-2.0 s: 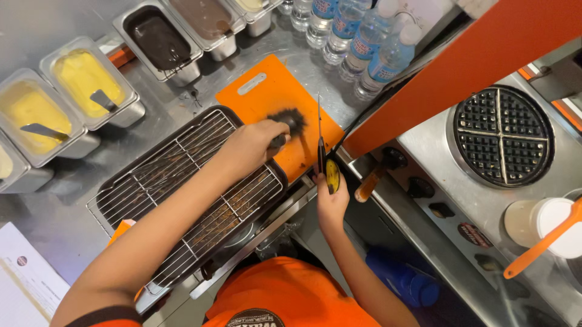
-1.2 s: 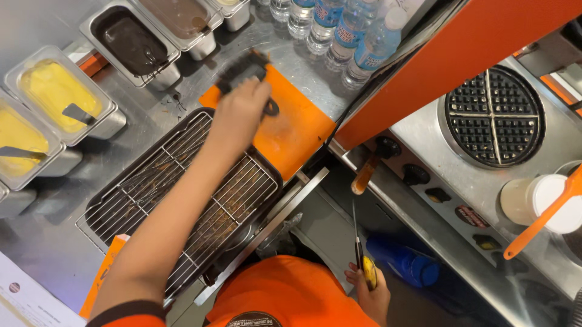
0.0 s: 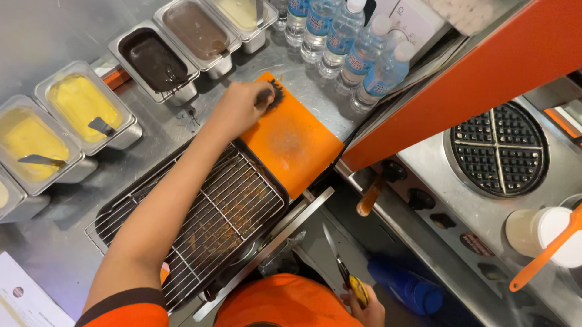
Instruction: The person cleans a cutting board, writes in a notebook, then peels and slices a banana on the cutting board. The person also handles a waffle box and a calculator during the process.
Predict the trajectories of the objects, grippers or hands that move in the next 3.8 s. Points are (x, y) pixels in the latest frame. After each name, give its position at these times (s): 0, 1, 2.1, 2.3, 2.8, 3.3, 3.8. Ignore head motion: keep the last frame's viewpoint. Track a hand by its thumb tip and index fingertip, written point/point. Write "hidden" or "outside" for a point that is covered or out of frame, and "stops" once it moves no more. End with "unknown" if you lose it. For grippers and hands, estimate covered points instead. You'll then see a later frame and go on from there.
black hand brush: (269, 94) (311, 133) (322, 128) (300, 188) (285, 154) (227, 112) (240, 128)
dark-handled kitchen knife: (337, 258) (338, 239) (325, 251) (331, 258) (329, 273) (328, 281) (333, 283)
unpeeled banana piece: (358, 290) (357, 274) (344, 288) (347, 295) (342, 310) (338, 319) outside
left hand: (266, 100)/(270, 91) (318, 152)/(324, 149) (313, 155)/(328, 152) (280, 193)/(293, 186) (287, 174)/(294, 160) (252, 127)/(258, 120) (281, 146)/(275, 139)
right hand: (351, 289)/(352, 280) (349, 273)/(350, 261) (337, 286)/(338, 276) (339, 292)/(341, 281) (334, 308)/(336, 297) (330, 318)/(334, 308) (333, 324)/(341, 309)

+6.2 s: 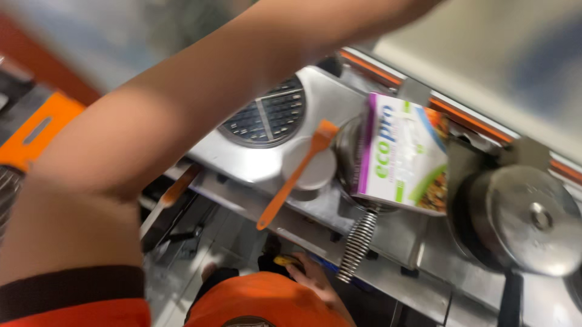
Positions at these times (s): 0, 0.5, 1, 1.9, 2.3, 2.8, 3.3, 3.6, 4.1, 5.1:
unpeeled banana piece: (286, 261) (133, 259) (62, 165) outside hidden hidden hidden hidden hidden hidden
right hand: (289, 265)/(292, 257) (169, 252)/(167, 238) (91, 157)/(90, 144) outside outside outside outside outside outside outside

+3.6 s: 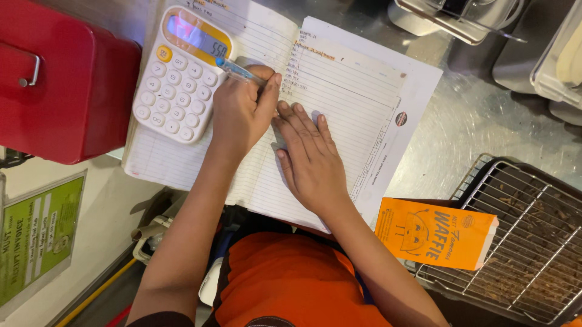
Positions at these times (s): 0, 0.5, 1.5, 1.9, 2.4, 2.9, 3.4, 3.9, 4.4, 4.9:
blue ballpoint pen: (242, 73) (243, 72) (242, 67) (241, 66) (242, 65) (245, 64) (235, 59) (257, 69) stops
left hand: (277, 78)/(273, 83) (278, 74)/(276, 83) (281, 74)/(280, 83) (280, 72)/(279, 81) (284, 72)/(283, 81) (287, 73)/(283, 83) (280, 68)/(281, 82) (289, 76)/(284, 84) (292, 77)/(287, 85) (294, 77)/(291, 86)

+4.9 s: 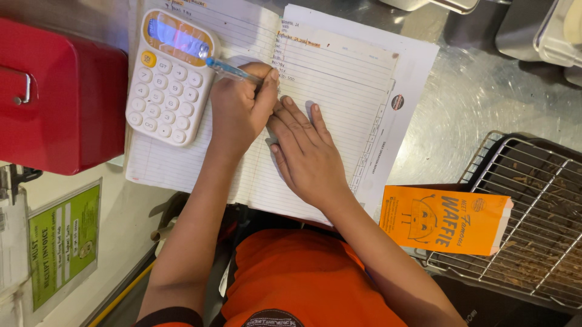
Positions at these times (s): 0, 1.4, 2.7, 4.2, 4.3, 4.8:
blue ballpoint pen: (235, 72) (99, 110) (246, 71) (202, 78) (191, 89) (197, 101)
white and yellow calculator: (171, 78) (127, 84) (12, 118) stops
left hand: (275, 73)/(273, 82) (167, 130)/(70, 83) (252, 78)/(246, 54) (226, 72)/(219, 50) (214, 70)/(210, 45) (216, 79)/(221, 83)
right hand: (274, 144)/(270, 116) (276, 162)/(270, 135) (243, 163)/(234, 135) (244, 165)/(241, 129) (244, 165)/(242, 129) (249, 159)/(248, 128)

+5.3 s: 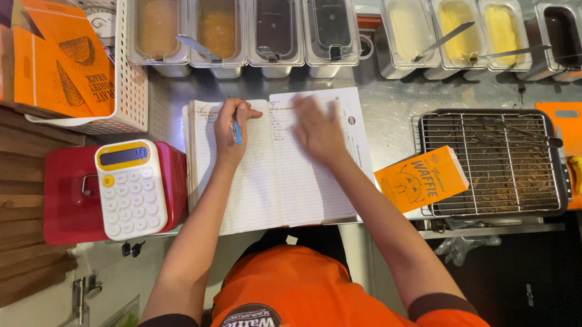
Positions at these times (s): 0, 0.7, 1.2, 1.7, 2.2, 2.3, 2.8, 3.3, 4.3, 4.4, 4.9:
blue ballpoint pen: (236, 127) (232, 123) (230, 125) (241, 124) (242, 123) (241, 123) (242, 124) (244, 128) (157, 211) (199, 207) (236, 203)
white and yellow calculator: (131, 190) (131, 190) (131, 190) (131, 190) (131, 190) (131, 190) (131, 190) (131, 190) (162, 174) (200, 168) (209, 162)
left hand: (242, 103)/(247, 108) (240, 100)/(246, 105) (237, 101)/(244, 97) (269, 111)/(256, 119) (264, 114)/(254, 124) (263, 114)/(254, 125) (262, 115)/(253, 125) (263, 111)/(258, 111) (198, 205)/(133, 171) (223, 201)/(168, 164) (251, 181)/(224, 155)
right hand: (294, 127)/(299, 99) (339, 105)/(351, 85) (296, 157)/(296, 129) (291, 158)/(290, 132) unknown

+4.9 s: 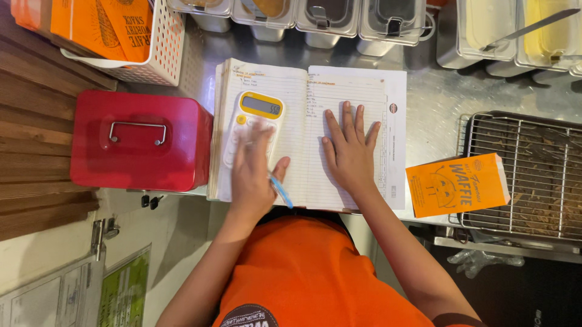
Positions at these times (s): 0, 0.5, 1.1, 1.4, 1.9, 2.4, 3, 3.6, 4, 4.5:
blue ballpoint pen: (273, 180) (270, 108) (278, 70) (282, 69) (288, 65) (252, 100) (291, 91) (324, 135) (320, 127) (320, 127)
white and yellow calculator: (252, 132) (243, 118) (243, 118) (243, 118) (243, 118) (243, 118) (243, 118) (243, 118) (243, 118) hidden
left hand: (292, 160)/(270, 128) (289, 86)/(288, 76) (305, 70)/(302, 74) (305, 72)/(301, 78) (309, 73)/(305, 81) (280, 80)/(277, 85) (307, 84)/(305, 77) (322, 125)/(341, 110) (312, 119)/(337, 107) (451, 195)/(474, 190)

